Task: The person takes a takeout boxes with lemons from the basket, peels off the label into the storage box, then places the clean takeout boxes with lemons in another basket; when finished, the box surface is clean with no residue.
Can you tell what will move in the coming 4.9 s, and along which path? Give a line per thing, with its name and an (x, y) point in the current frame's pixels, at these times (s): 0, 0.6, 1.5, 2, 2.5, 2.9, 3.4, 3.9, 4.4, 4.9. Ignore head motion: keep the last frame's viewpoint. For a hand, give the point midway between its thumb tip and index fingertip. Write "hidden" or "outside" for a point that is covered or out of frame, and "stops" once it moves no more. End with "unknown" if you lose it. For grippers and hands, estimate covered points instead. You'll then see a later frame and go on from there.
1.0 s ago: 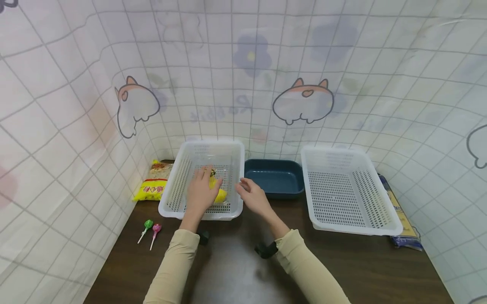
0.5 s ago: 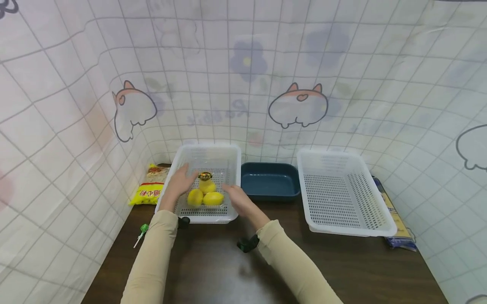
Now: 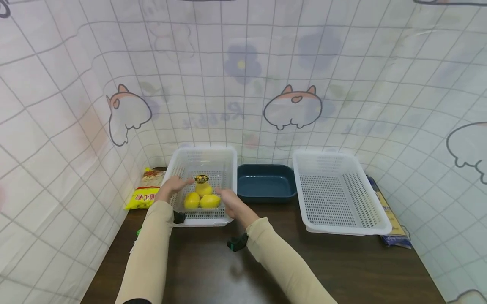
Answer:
clear plastic takeout box with lemons: (203, 187) (203, 187) (205, 175) (213, 165) (231, 172) (251, 192) (269, 220) (271, 234) (270, 240) (270, 240)
round black and yellow label: (202, 178) (202, 179) (204, 167) (212, 157) (231, 163) (252, 182) (270, 212) (272, 227) (269, 233) (269, 233)
left hand: (188, 177) (188, 182) (189, 172) (194, 164) (210, 170) (228, 186) (246, 213) (249, 230) (248, 236) (248, 236)
right hand: (218, 188) (216, 190) (222, 181) (237, 175) (258, 181) (273, 200) (291, 230) (293, 243) (290, 250) (287, 240)

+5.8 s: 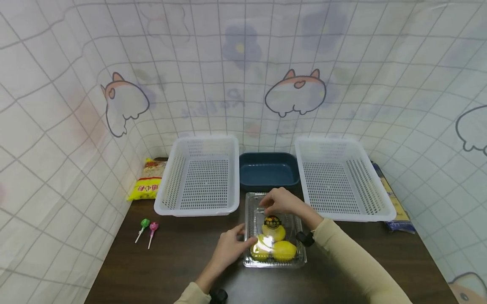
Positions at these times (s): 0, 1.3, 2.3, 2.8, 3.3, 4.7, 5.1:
round black and yellow label: (272, 222) (274, 224) (274, 220) (270, 191) (273, 167) (274, 178) (273, 178)
right hand: (260, 208) (266, 221) (268, 213) (267, 184) (271, 161) (270, 170) (274, 164)

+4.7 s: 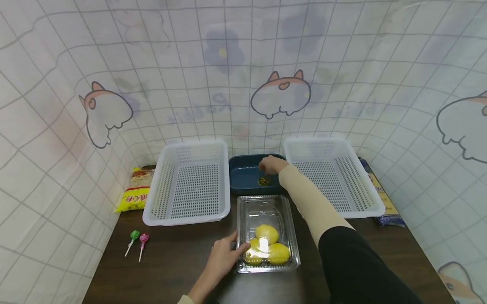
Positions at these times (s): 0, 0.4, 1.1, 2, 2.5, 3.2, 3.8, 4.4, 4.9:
clear plastic takeout box with lemons: (266, 233) (267, 233) (266, 233) (266, 232) (266, 232) (268, 227) (291, 193) (322, 168) (328, 165)
left hand: (245, 233) (246, 233) (245, 232) (244, 232) (244, 233) (245, 228) (265, 196) (294, 171) (305, 169)
right hand: (261, 172) (264, 166) (275, 169) (288, 239) (285, 245) (289, 232) (318, 199) (350, 173) (353, 171)

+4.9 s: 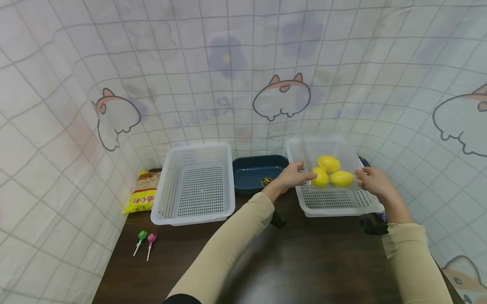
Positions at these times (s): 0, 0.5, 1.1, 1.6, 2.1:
clear plastic takeout box with lemons: (330, 163) (327, 169) (327, 171) (329, 174) (329, 176)
left hand: (307, 167) (309, 172) (319, 178) (321, 183) unknown
right hand: (353, 169) (349, 178) (352, 180) (350, 188) unknown

